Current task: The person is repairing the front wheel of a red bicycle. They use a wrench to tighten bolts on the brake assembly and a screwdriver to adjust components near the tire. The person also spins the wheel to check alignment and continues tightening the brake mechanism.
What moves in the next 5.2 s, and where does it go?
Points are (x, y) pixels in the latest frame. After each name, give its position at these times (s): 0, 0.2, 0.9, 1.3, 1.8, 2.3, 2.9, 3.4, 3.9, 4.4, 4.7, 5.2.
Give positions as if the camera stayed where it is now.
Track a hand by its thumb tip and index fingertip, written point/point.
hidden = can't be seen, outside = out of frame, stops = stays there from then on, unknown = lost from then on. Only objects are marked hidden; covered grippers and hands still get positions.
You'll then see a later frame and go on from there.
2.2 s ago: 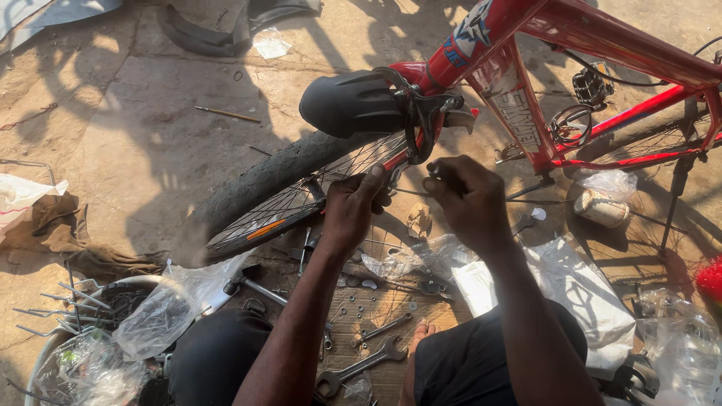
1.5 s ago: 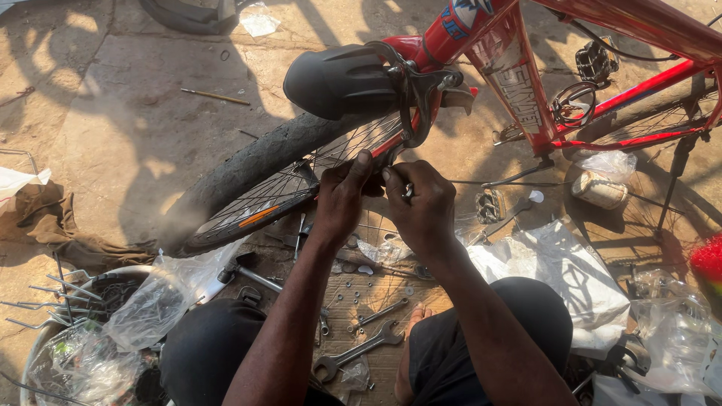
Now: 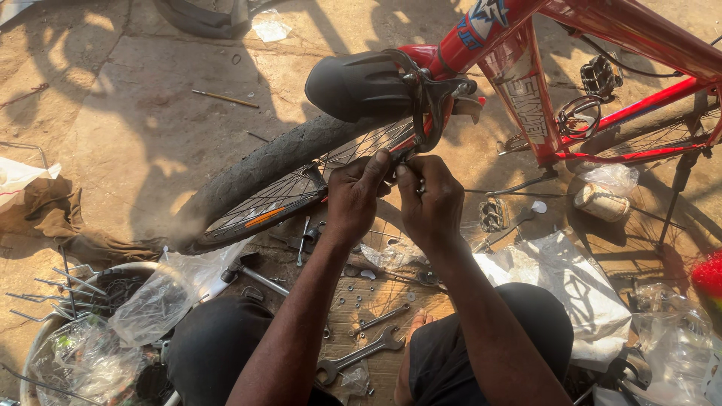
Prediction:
red bicycle: (442, 61) (439, 55) (447, 69) (446, 65) (450, 65) (459, 53) (460, 54) (459, 60) (441, 79) (443, 73) (446, 71) (450, 75)
small metal wrench: hidden hidden hidden hidden hidden hidden hidden hidden hidden (402, 250) (399, 247) (409, 183)
left hand: (378, 153)/(394, 169) (351, 144)/(357, 143) (401, 101)/(417, 80) (398, 98)/(413, 82) (407, 89)/(423, 83) (410, 96)/(412, 84) (417, 99)/(427, 73) (412, 106)/(421, 82) (343, 107)/(339, 99) (351, 142)/(381, 156) (358, 133)/(386, 157) (364, 135)/(390, 160)
right hand: (401, 167)/(409, 169) (406, 170)/(428, 153) (378, 157)/(416, 124) (371, 146)/(412, 124) (371, 144)/(403, 116) (376, 133)/(409, 116) (377, 137)/(404, 122) (373, 140)/(404, 128) (376, 161)/(392, 146) (403, 257)/(397, 232) (405, 254)/(404, 247) (407, 186)/(397, 181)

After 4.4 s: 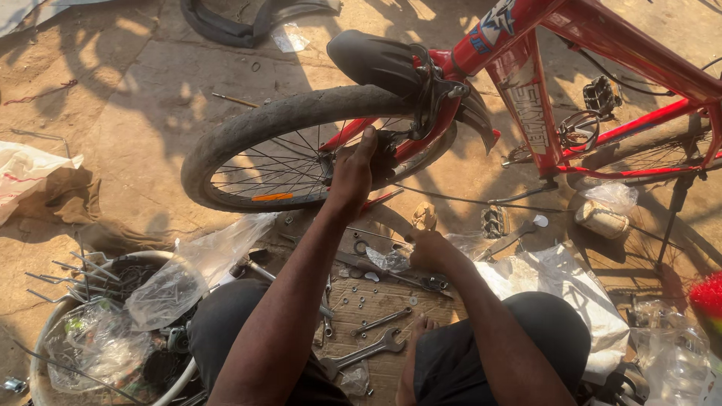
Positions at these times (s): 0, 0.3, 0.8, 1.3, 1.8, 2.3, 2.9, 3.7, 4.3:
small metal wrench: (406, 246) (404, 241) (417, 172) (409, 176) (423, 146) (419, 145) (417, 153) (407, 168) (427, 166)
left hand: (366, 129)/(392, 147) (373, 121)/(397, 147) (378, 125)/(400, 150) (375, 125)/(397, 148) (378, 124)/(401, 146) (378, 122)/(400, 146) (380, 124)/(403, 144) (385, 126)/(399, 154) (390, 149)/(392, 143)
right hand: (407, 252)/(402, 229) (409, 247)/(408, 241) (415, 175)/(406, 171) (416, 175)/(405, 169) (423, 156)/(416, 147) (425, 146)/(431, 138) (421, 159)/(423, 155) (413, 161)/(400, 154) (422, 175)/(418, 177)

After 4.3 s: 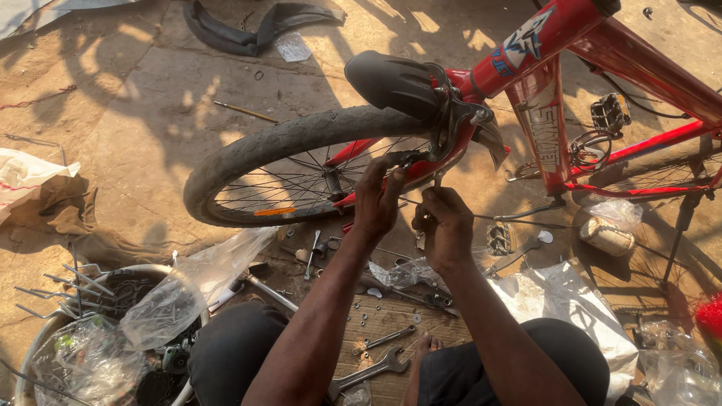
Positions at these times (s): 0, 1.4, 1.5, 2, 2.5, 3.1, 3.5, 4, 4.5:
small metal wrench: (437, 185) (463, 171) (458, 176) (422, 173) (430, 163) (426, 166) (417, 180) (430, 175) (435, 165)
left hand: (400, 168)/(401, 161) (380, 142)/(406, 159) (378, 140)/(409, 154) (379, 142)/(408, 155) (394, 137)/(416, 166) (395, 137)/(415, 168) (396, 139)/(415, 167) (399, 138)/(407, 170) (405, 144)/(413, 168)
right hand: (431, 193)/(427, 195) (460, 184)/(451, 179) (452, 188)/(441, 182) (429, 179)/(429, 170) (432, 167)/(439, 163) (429, 169)/(435, 164) (426, 173)/(413, 166) (429, 175)/(432, 174) (435, 165)/(446, 158)

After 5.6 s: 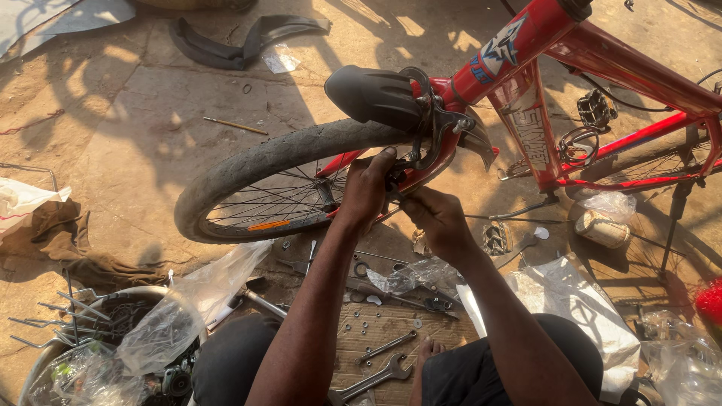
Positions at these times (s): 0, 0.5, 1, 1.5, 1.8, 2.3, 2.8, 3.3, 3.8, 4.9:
small metal wrench: (404, 196) (416, 179) (416, 178) (414, 180) (416, 182) (409, 186) (404, 200) (399, 208) (397, 212) (404, 195)
left hand: (387, 150)/(400, 177) (386, 150)/(406, 176) (387, 151)/(401, 177) (385, 156)/(400, 178) (385, 156)/(397, 180) (385, 153)/(396, 176) (382, 192)/(385, 178) (378, 177)/(395, 184) (375, 168)/(393, 181) (372, 166)/(394, 180)
right hand: (407, 199)/(397, 187) (417, 180)/(421, 169) (415, 182)/(420, 171) (415, 177)/(421, 175) (416, 178)/(418, 181) (415, 183)/(403, 181) (415, 201)/(417, 196) (401, 215)/(404, 215) (397, 219)/(400, 219) (415, 207)/(417, 204)

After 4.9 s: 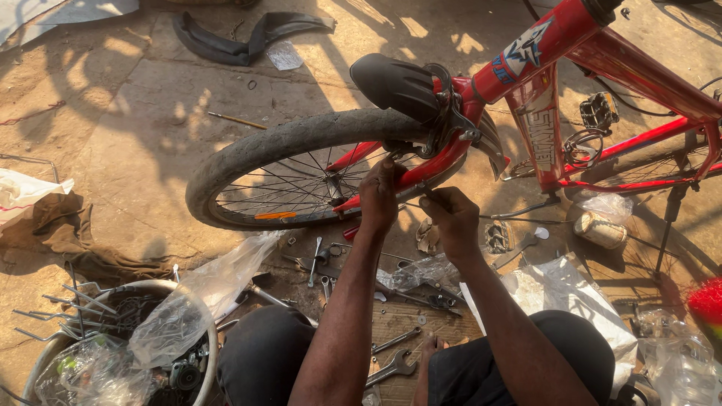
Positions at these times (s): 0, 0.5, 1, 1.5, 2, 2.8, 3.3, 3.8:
small metal wrench: (415, 189) (422, 188) (429, 178) (423, 186) (427, 179) (427, 181) (427, 179) (421, 184)
left hand: (386, 160)/(405, 175) (389, 155)/(407, 171) (396, 169)/(404, 167) (400, 155)/(410, 176) (401, 150)/(410, 175) (401, 157)/(409, 179) (402, 155)/(409, 178) (406, 150)/(410, 173)
right hand: (425, 201)/(427, 199) (428, 197)/(429, 196) (439, 186)/(433, 183) (427, 188)/(422, 185) (432, 183)/(433, 180) (431, 182)/(434, 180) (432, 181)/(433, 174) (424, 188)/(419, 185)

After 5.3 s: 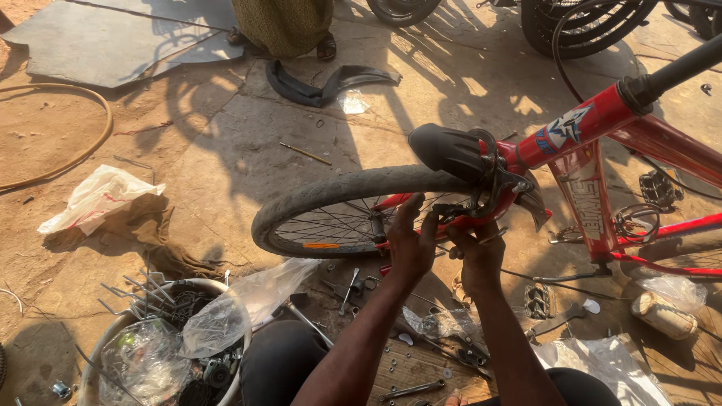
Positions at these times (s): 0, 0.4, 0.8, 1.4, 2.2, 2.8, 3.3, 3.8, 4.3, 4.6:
red bicycle: (514, 160) (511, 164) (514, 169) (514, 173) (511, 175) (520, 173) (513, 173) (506, 170) stops
left hand: (431, 213)/(419, 194) (417, 214)/(412, 203) (436, 215)/(415, 187) (435, 204)/(433, 176) (434, 207)/(432, 172) (440, 208)/(439, 200) (435, 215)/(430, 177) (437, 227)/(430, 190) (427, 217)/(423, 199) (432, 224)/(425, 199)
right hand: (450, 232)/(462, 217) (453, 233)/(460, 222) (451, 231)/(459, 221) (449, 236)/(459, 228) (449, 238)/(459, 231) (446, 233)/(462, 227) (449, 235)/(462, 226) (439, 231)/(449, 225) (434, 218)/(454, 208) (438, 221)/(456, 211)

